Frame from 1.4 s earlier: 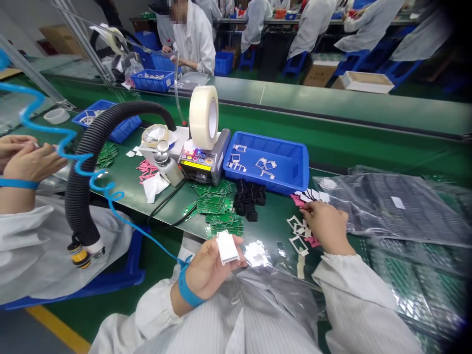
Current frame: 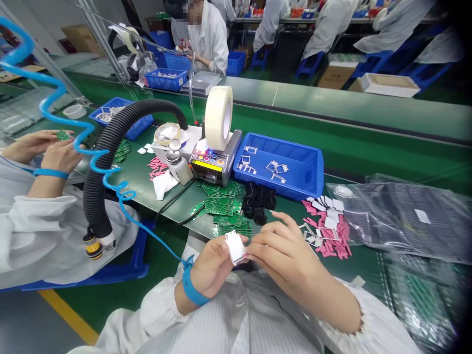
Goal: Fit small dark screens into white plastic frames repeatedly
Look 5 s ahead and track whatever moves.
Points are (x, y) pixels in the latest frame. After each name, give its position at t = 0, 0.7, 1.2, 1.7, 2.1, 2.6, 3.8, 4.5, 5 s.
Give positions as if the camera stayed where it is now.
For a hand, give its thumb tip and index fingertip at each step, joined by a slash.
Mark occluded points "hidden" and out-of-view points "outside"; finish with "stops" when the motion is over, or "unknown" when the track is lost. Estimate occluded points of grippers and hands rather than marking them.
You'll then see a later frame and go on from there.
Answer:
white plastic frame with fitted screen: (235, 247) (222, 239) (159, 243) (124, 246) (106, 247) (192, 235) (202, 239) (206, 236) (208, 240)
left hand: (227, 241)/(245, 238) (214, 238)/(228, 227) (211, 261)/(222, 248) (117, 247)/(115, 235) (105, 248)/(101, 235) (189, 234)/(195, 225) (195, 238)/(204, 225) (200, 236)/(210, 225) (204, 238)/(210, 227)
right hand: (256, 249)/(248, 257) (227, 252)/(229, 235) (217, 255)/(218, 251) (217, 178)/(215, 181) (215, 172)/(212, 176) (192, 255)/(194, 264) (214, 231)/(208, 220) (208, 240)/(212, 250) (213, 227)/(216, 236)

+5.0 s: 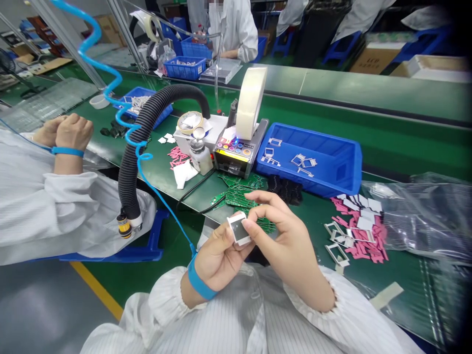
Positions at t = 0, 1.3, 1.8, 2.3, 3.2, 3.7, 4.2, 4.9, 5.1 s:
white plastic frame with fitted screen: (239, 229) (214, 224) hidden hidden hidden hidden hidden hidden hidden
green circuit board: hidden hidden (286, 243) (285, 254) hidden hidden (422, 124) outside outside
left hand: (235, 227)/(239, 217) (211, 217)/(216, 215) (253, 229)/(263, 233) (257, 235)/(273, 251) (293, 242)/(297, 233) (289, 206)/(290, 196) (246, 214)/(241, 211) (227, 208)/(226, 210) (228, 207)/(228, 209)
right hand: (245, 217)/(248, 226) (255, 213)/(261, 212) (288, 246)/(280, 227) (283, 248)/(268, 231) (295, 256)/(301, 229) (387, 172)/(386, 164) (371, 140)/(376, 135) (282, 164)/(275, 146) (268, 158)/(267, 148)

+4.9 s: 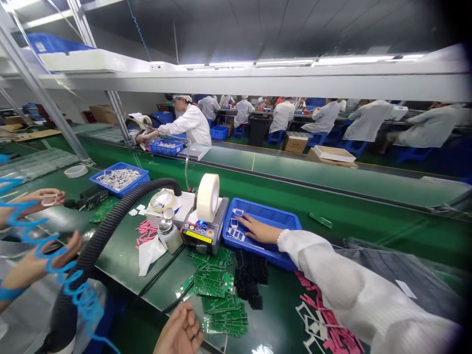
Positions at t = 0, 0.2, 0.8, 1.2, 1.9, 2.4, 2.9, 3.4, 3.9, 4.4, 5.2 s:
white plastic frame: hidden hidden hidden hidden hidden hidden hidden hidden (283, 255) (284, 251) (285, 244)
bunch of white plastic frames: (235, 230) (234, 222) (257, 238) (254, 239) (289, 329) (288, 324) (288, 324) (288, 324) hidden hidden hidden
bunch of white plastic frames: (284, 245) (284, 245) (284, 245) (284, 245) (284, 245) (271, 242) (235, 227) (257, 234) (275, 292) (282, 298) (282, 298)
left hand: (188, 305)/(189, 305) (189, 303)/(191, 305) (198, 312)/(199, 309) (197, 313)/(198, 309) (223, 313)/(225, 316) (233, 320)/(235, 325) (215, 321)/(217, 325) (208, 320)/(210, 323) (260, 345)/(263, 349) (281, 340)/(288, 339) (277, 343)/(286, 341)
right hand: (245, 235)/(237, 218) (232, 230)/(231, 219) (259, 245)/(254, 236) (252, 242)/(252, 236) (301, 329)/(282, 325) (264, 242)/(266, 235) (231, 232)/(233, 226) (250, 235)/(250, 230) (286, 314)/(274, 312) (267, 244)/(267, 238) (278, 247)/(279, 245)

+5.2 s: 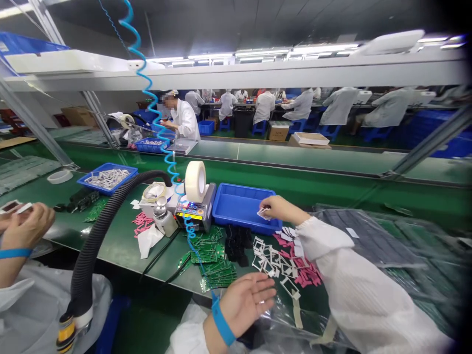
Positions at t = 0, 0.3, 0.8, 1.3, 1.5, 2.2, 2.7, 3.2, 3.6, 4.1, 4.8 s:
white plastic frame: (263, 213) (274, 253) (249, 324) (195, 324) (163, 322) (75, 340) outside outside outside (214, 336) (220, 337)
small dark screen: hidden hidden hidden hidden hidden hidden outside (200, 344) (214, 334) (225, 311) (228, 322)
left hand: (256, 279)/(264, 277) (251, 284)/(259, 285) (248, 296)/(258, 299) (194, 312)/(202, 307) (161, 312)/(170, 304) (80, 337)/(81, 327) outside outside outside (207, 322)/(225, 326) (216, 321)/(227, 316)
right hand: (258, 216)/(259, 215) (266, 249)/(269, 249) (247, 300)/(242, 300) (245, 253)/(249, 251) (250, 245)/(253, 246) (69, 342)/(72, 344) (164, 351)/(157, 347) (214, 329)/(211, 339) (227, 318)/(224, 332) (241, 316)/(240, 330) (229, 322)/(228, 313)

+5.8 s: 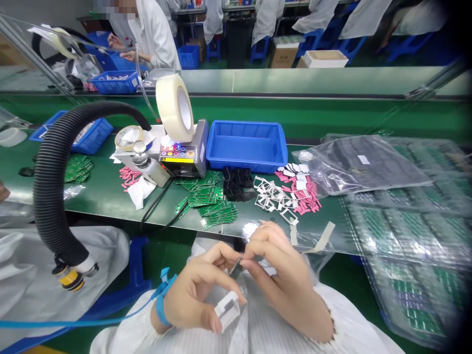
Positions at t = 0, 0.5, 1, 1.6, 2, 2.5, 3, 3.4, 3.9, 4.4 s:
white plastic frame: (228, 311) (200, 248) (200, 267) (211, 263) (212, 257) (237, 243) (227, 238) (228, 239) (223, 239) (230, 244)
small dark screen: (235, 265) (217, 238) (222, 252) (215, 265) (214, 258) (237, 244) (226, 238) (228, 239) (223, 239) (231, 244)
white backing sheet: hidden hidden hidden hidden hidden hidden hidden hidden (306, 170) (236, 220)
left hand: (220, 328)/(251, 305) (192, 233)/(213, 243) (189, 246)/(216, 259) (202, 260)/(228, 254) (203, 254)/(225, 243) (227, 238)/(244, 230) (218, 231)/(232, 226) (217, 236)/(233, 224) (212, 238)/(231, 224) (221, 236)/(246, 229)
right hand: (247, 252)/(246, 262) (253, 229)/(255, 240) (227, 267)/(221, 240) (220, 271)/(217, 255) (224, 265)/(212, 245) (249, 254)/(235, 229) (224, 285)/(224, 230) (295, 183)/(300, 186) (307, 169)/(310, 170) (237, 218)/(246, 226)

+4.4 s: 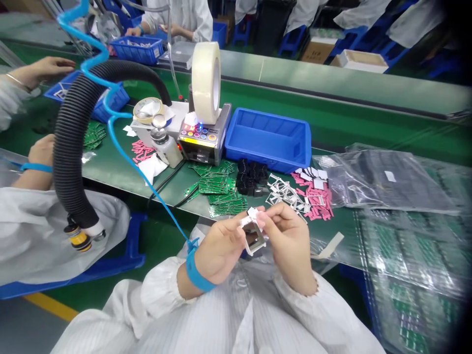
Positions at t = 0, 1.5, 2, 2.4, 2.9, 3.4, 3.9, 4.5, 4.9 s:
white plastic frame: (252, 236) (249, 252) (248, 234) (243, 233) (237, 235) (241, 235) (254, 258) (248, 260) (249, 261)
small dark screen: (253, 237) (249, 251) (247, 232) hidden hidden hidden hidden hidden hidden
white backing sheet: (254, 213) (273, 248) (262, 237) (251, 234) (238, 236) (242, 236) (257, 260) (249, 261) (250, 263)
left hand: (246, 227)/(269, 224) (238, 238)/(266, 245) (249, 246)/(252, 218) (247, 246)/(247, 218) (241, 248)/(246, 229) (245, 245)/(251, 228) (255, 268)/(269, 250) (251, 273)/(266, 254) (252, 275)/(268, 253)
right hand: (256, 211)/(264, 221) (280, 246)/(256, 236) (269, 249)/(263, 243) (261, 244)/(248, 236) (249, 246)/(240, 237) (250, 246)/(241, 241) (257, 256)/(239, 228) (254, 260)/(236, 241) (254, 258)/(239, 245)

